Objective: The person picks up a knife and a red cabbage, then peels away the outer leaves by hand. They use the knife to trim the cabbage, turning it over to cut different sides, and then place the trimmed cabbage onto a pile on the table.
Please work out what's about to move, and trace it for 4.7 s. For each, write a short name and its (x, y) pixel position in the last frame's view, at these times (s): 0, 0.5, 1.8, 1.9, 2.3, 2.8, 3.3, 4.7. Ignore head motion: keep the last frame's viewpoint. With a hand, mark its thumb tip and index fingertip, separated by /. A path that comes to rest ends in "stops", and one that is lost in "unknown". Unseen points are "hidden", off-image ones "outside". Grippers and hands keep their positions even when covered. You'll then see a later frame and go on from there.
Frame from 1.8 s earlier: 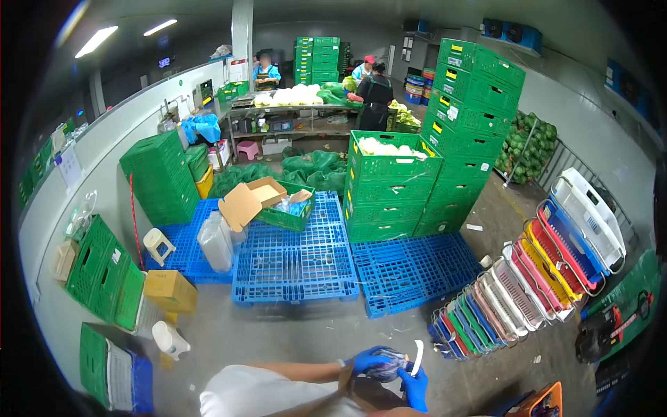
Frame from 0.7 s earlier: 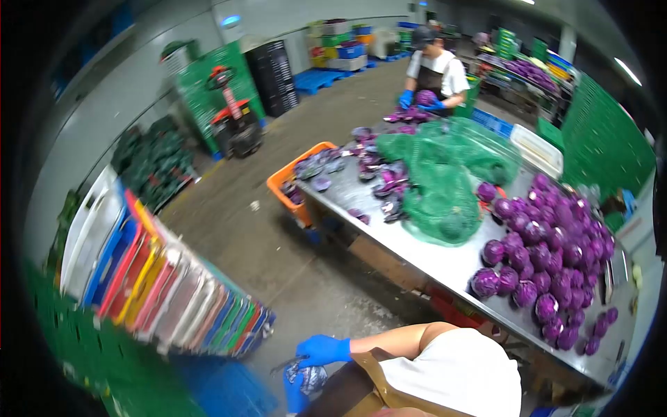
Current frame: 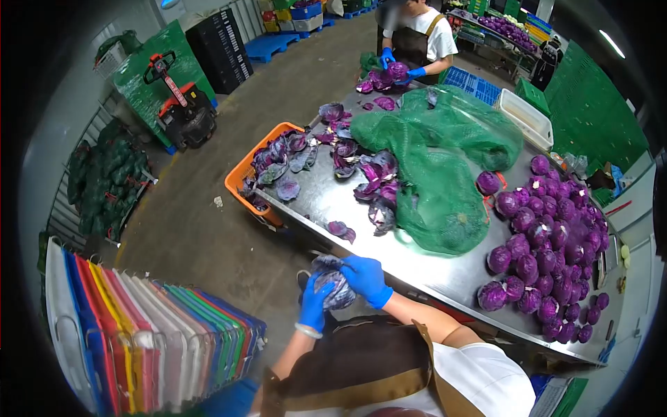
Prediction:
curved knife with pale handle: (327, 260) hidden hidden hidden hidden (355, 200) (334, 187) (342, 186)
red cabbage: (333, 284) (302, 180) (315, 188) (314, 189) (324, 187) (326, 198) (327, 199) (327, 170)
left hand: (333, 284)/(325, 270) (309, 190)/(301, 166) (324, 192)/(313, 179) (320, 192)/(314, 180) (323, 198)/(329, 178) (324, 210)/(326, 187) (327, 209)/(325, 185) (314, 157)/(324, 150)
right hand: (340, 268)/(339, 261) (341, 187)/(343, 177) (330, 230)/(334, 230) (338, 226)/(342, 229) (333, 194)/(338, 195) (351, 209)/(356, 201) (335, 200)/(339, 192) (333, 180)/(338, 181)

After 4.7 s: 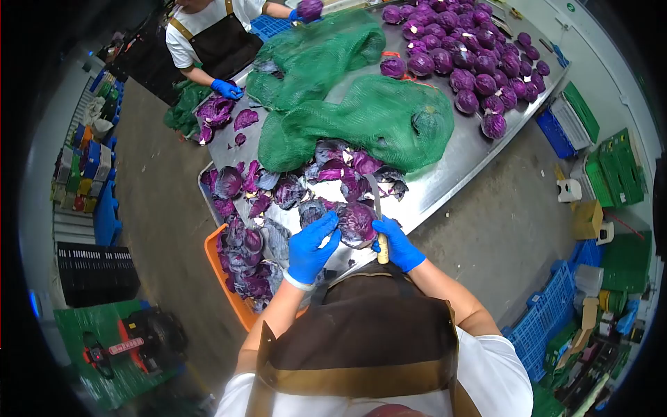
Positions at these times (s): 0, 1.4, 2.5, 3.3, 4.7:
curved knife with pale handle: (378, 214) (336, 198) (334, 182) (319, 193) (326, 167)
red cabbage: (355, 224) (317, 203) (319, 203) (317, 217) (315, 206)
left hand: (335, 233)/(335, 217) (335, 213)/(306, 194) (315, 208)/(300, 192) (329, 225)/(312, 200) (332, 224)/(290, 180)
right hand: (372, 221)/(364, 216) (349, 205)/(338, 185) (328, 210)/(325, 191) (335, 217)/(324, 193) (327, 175)/(334, 171)

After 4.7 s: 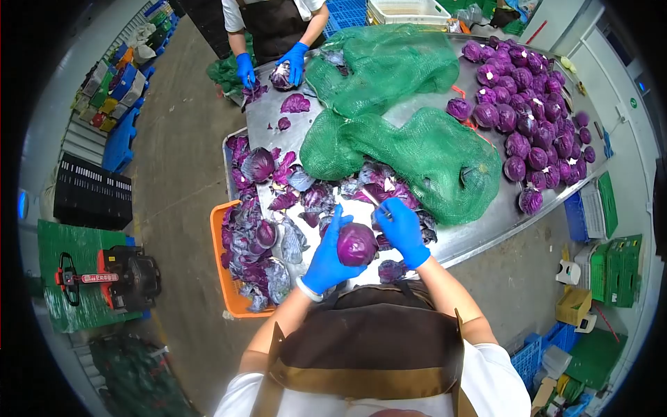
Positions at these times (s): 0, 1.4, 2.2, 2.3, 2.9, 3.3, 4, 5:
curved knife with pale handle: (376, 203) (381, 218) (349, 227) (349, 225) (384, 223) (386, 236) (381, 230) (376, 243)
left hand: (366, 268)/(338, 208) (362, 270)/(342, 222) (366, 257)/(340, 224) (367, 258)/(342, 224) (371, 255)/(352, 224) (352, 253)/(354, 242) (364, 260)/(354, 229) (361, 260)/(333, 220)
right hand: (376, 213)/(383, 210) (374, 234)/(378, 226) (373, 248)/(364, 225) (371, 245)/(365, 224) (372, 237)/(367, 222) (376, 257)/(372, 234) (368, 258)/(370, 227) (372, 249)/(373, 232)

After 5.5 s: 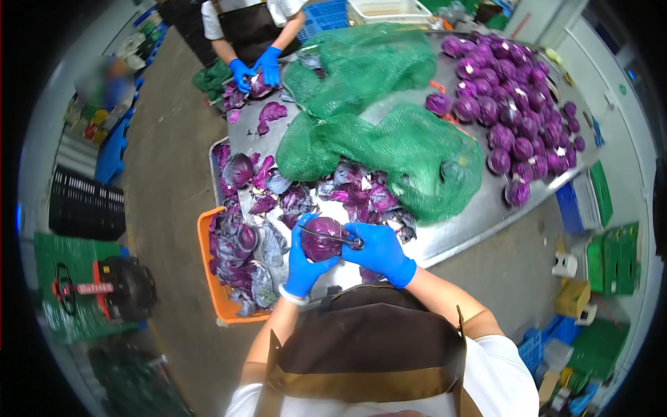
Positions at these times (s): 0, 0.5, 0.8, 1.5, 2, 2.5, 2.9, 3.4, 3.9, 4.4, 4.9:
curved knife with pale handle: (336, 239) (419, 179) (479, 164) (473, 126) (475, 149) (473, 140) (514, 120) (471, 139) (367, 180) (382, 217) (373, 227)
red cabbage: (322, 239) (391, 197) (467, 168) hidden hidden hidden hidden hidden hidden hidden hidden
red cabbage with grey leaves: (455, 172) (455, 172) (455, 172) (455, 172) (455, 172) (427, 167) (424, 189) (374, 240) (332, 230) (354, 231) (355, 222)
green mesh bag: (394, 154) (394, 154) (394, 154) (394, 154) (395, 163) (392, 154) (408, 149) (403, 141) (399, 136) stops
left hand: (339, 259)/(310, 216) (420, 208)/(395, 186) (434, 193)/(435, 192) (449, 162)/(440, 140) (438, 184)/(435, 168) (442, 161)/(421, 151) (404, 183)/(419, 174) (367, 241)/(368, 234) (348, 239)/(325, 207) (366, 242)/(337, 217) (369, 232)/(337, 213)
right hand: (343, 251)/(345, 229) (417, 203)/(396, 178) (480, 166)/(469, 176) (472, 137)/(470, 129) (471, 161)/(470, 162) (469, 148)/(469, 152) (508, 119)/(505, 121) (469, 155)/(462, 148) (371, 196)/(368, 185) (392, 230)/(384, 220) (380, 234)/(377, 226)

